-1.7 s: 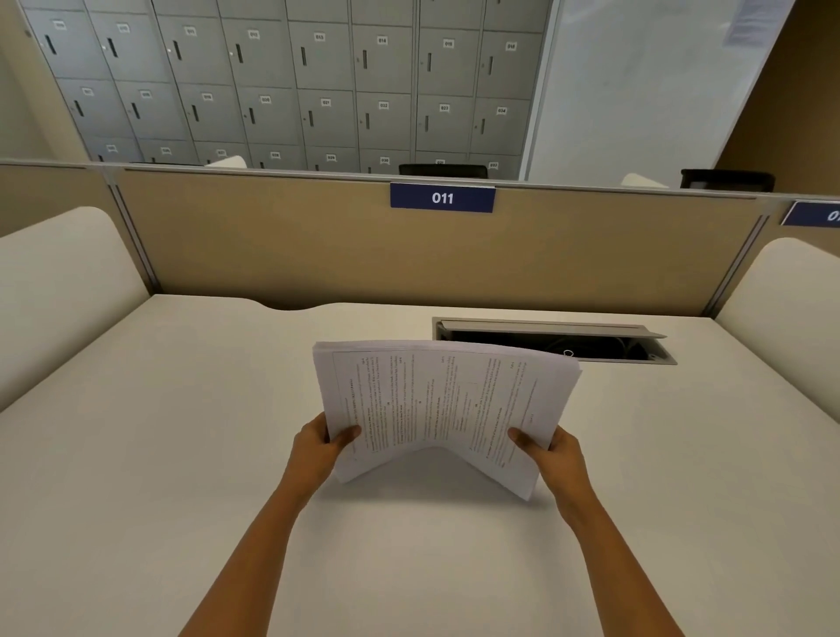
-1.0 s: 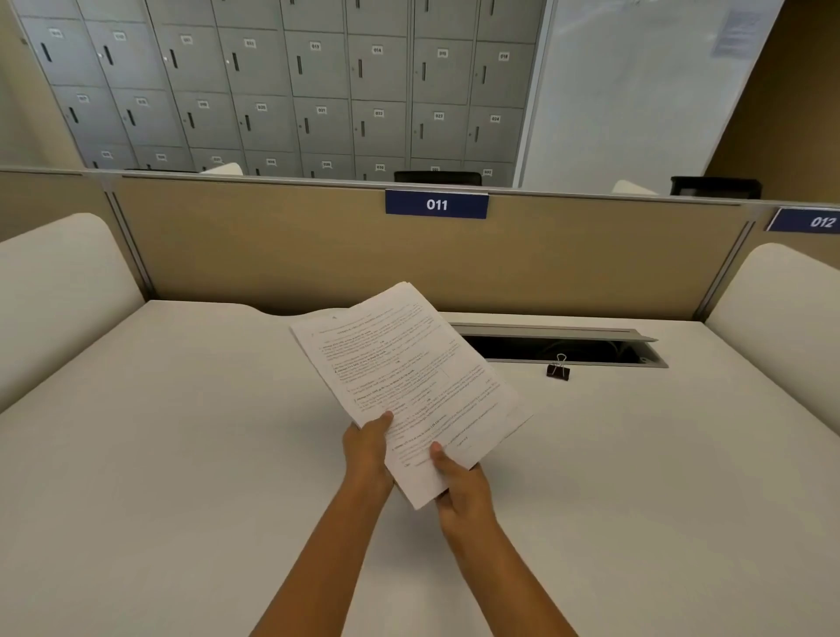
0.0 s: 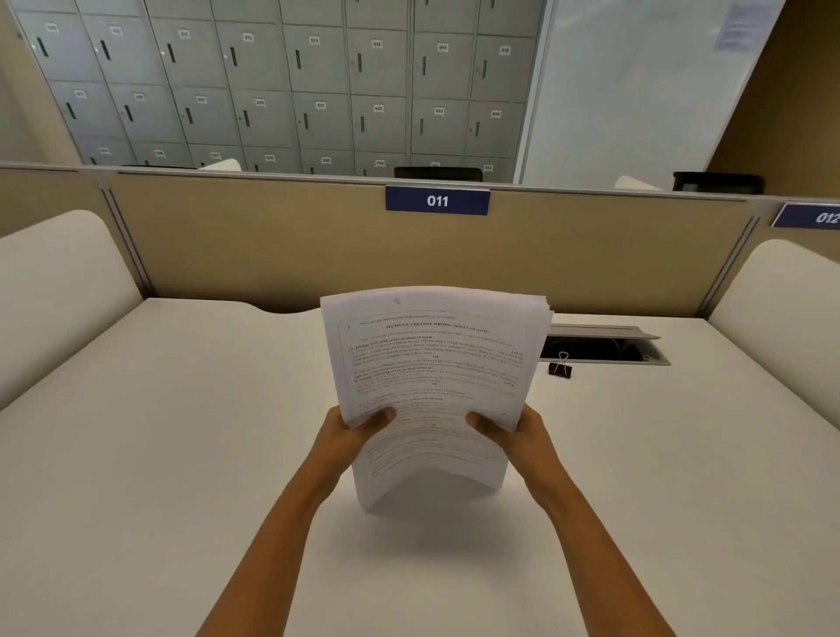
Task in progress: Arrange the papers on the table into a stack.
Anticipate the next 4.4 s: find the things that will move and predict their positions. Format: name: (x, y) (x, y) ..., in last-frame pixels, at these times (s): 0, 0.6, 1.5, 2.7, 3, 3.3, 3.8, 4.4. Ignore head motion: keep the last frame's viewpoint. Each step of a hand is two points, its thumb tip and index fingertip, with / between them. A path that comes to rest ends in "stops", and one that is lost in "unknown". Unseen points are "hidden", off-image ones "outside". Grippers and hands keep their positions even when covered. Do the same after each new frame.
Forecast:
stack of printed white papers: (434, 399) (439, 403) (449, 409) (445, 418) (443, 424) (443, 393) (449, 400) (418, 398)
left hand: (398, 409)/(397, 390) (403, 423)/(402, 394) (411, 410)/(411, 389) (344, 434)/(349, 427) (358, 417)/(358, 410) (365, 409)/(360, 387) (351, 402)/(354, 398) (375, 401)/(369, 387)
right hand: (466, 412)/(474, 391) (526, 353)/(544, 310) (477, 435)/(474, 401) (498, 445)/(496, 424) (497, 441)/(501, 421) (502, 425)/(515, 407) (501, 442)/(507, 422) (425, 458)/(439, 445)

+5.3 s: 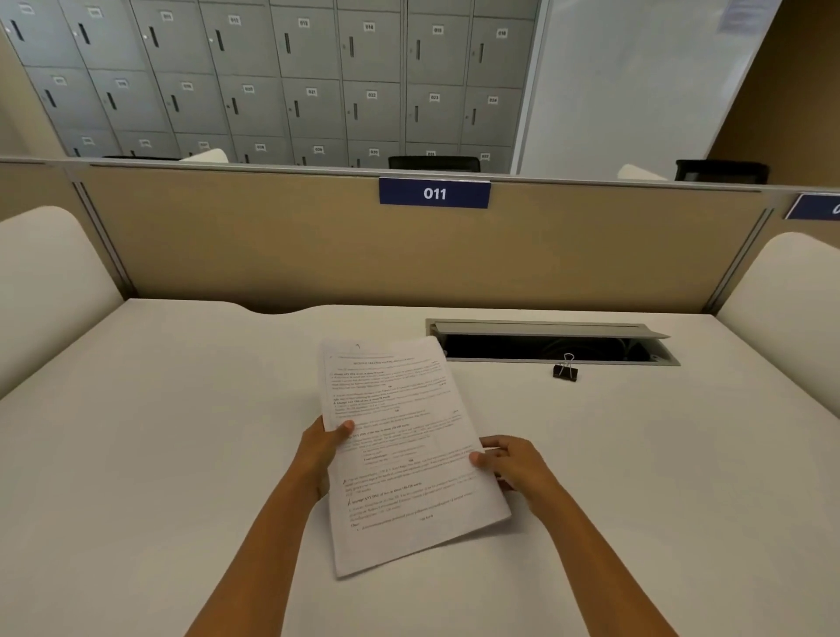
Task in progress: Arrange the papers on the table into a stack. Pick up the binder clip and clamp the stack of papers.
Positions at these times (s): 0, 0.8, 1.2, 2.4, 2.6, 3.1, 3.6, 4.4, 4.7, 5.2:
stack of printed white papers: (402, 444) (404, 436) (405, 434) (415, 486) (417, 497) (418, 506) (417, 505) (417, 505) (418, 505) (412, 511)
black binder clip: (564, 372) (555, 363) (559, 363) (479, 411) (449, 432) (440, 469) (437, 467) (439, 468) (426, 443) (398, 442)
left hand: (356, 423)/(355, 410) (361, 422)/(360, 413) (362, 423)/(362, 414) (369, 464)/(369, 453) (369, 477)/(370, 466) stops
right hand: (470, 457)/(473, 445) (566, 362)/(570, 342) (571, 359)/(570, 350) (481, 407)/(479, 392) (458, 441)/(456, 417) (445, 463)/(449, 451) (437, 448)/(444, 450) (445, 449)/(457, 449) (438, 441)/(444, 436) (415, 458)/(416, 442)

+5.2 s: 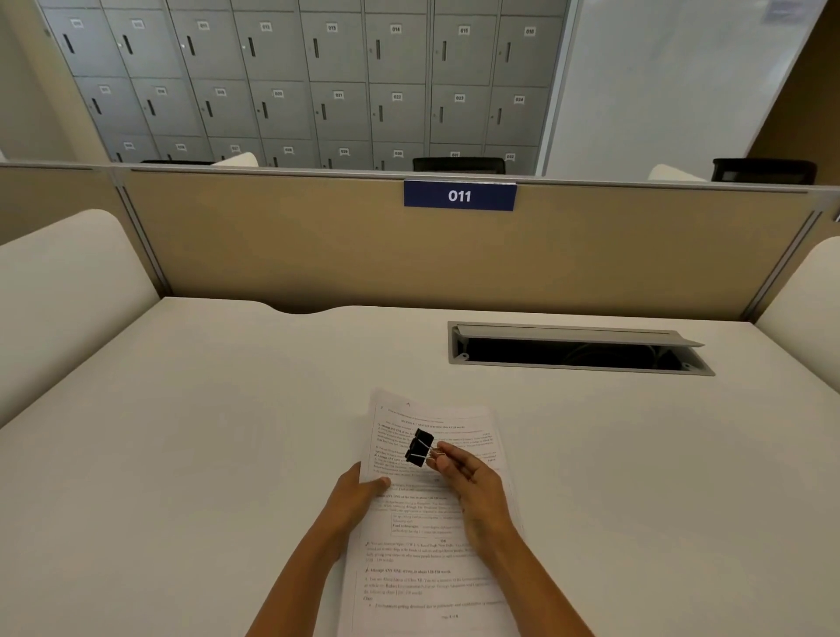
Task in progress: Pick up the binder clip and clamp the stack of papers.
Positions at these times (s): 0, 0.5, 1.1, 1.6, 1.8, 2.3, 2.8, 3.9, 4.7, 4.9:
stack of printed white papers: (432, 515) (431, 510) (430, 511) (430, 508) (431, 511) (440, 508) (447, 499) (450, 501) stops
black binder clip: (420, 447) (418, 453) (420, 452) (420, 451) (421, 450) (417, 415) (406, 379) (397, 387) (407, 391) (404, 391)
left hand: (388, 480)/(388, 466) (384, 395)/(381, 375) (377, 390)/(378, 387) (377, 388)/(382, 388) (376, 388)/(377, 392) (371, 392)/(379, 406) (377, 385)/(384, 386) (376, 388)/(380, 384) (389, 399)/(388, 398) (394, 403)/(390, 400)
right hand: (435, 462)/(437, 446) (433, 468)/(433, 451) (435, 467)/(434, 450) (433, 464)/(435, 451) (435, 463)/(435, 450) (435, 421)/(435, 403) (418, 371)/(405, 356) (398, 377)/(391, 361) (407, 380)/(405, 367) (404, 379)/(402, 368)

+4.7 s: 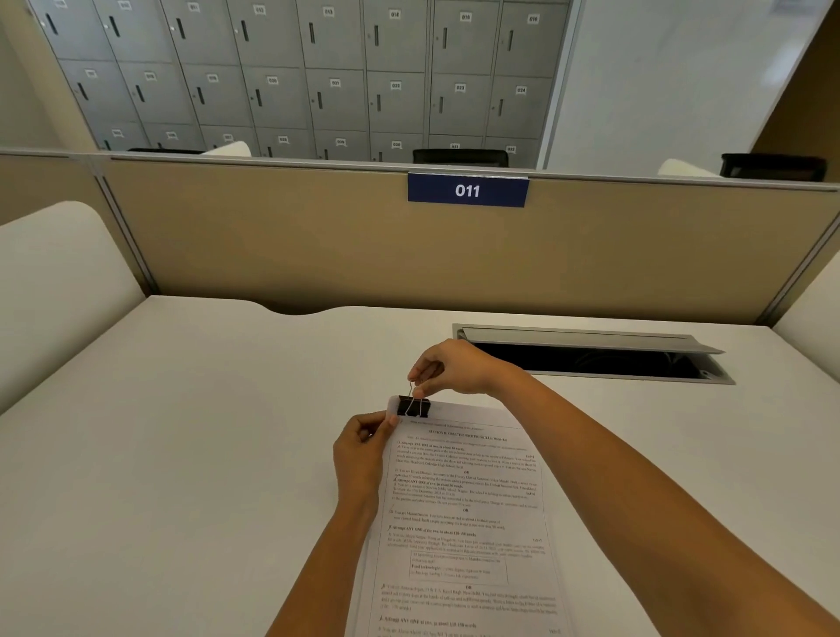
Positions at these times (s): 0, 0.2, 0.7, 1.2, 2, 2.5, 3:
stack of printed white papers: (461, 533) (462, 535) (465, 536) (455, 522) (438, 433) (400, 392) (401, 365)
black binder clip: (413, 406) (410, 406) (413, 407) (396, 391) (379, 326) (363, 311) (370, 302)
left hand: (393, 414)/(393, 413) (398, 418)/(395, 416) (400, 419)/(397, 418) (386, 405)/(381, 405) (374, 407)/(370, 397) (345, 405)/(339, 392) (351, 376)/(336, 364)
right hand: (414, 394)/(411, 379) (411, 392)/(407, 379) (413, 393)/(409, 380) (448, 358)/(471, 327) (489, 469)/(504, 444) (443, 422)/(456, 392) (446, 395)/(459, 376)

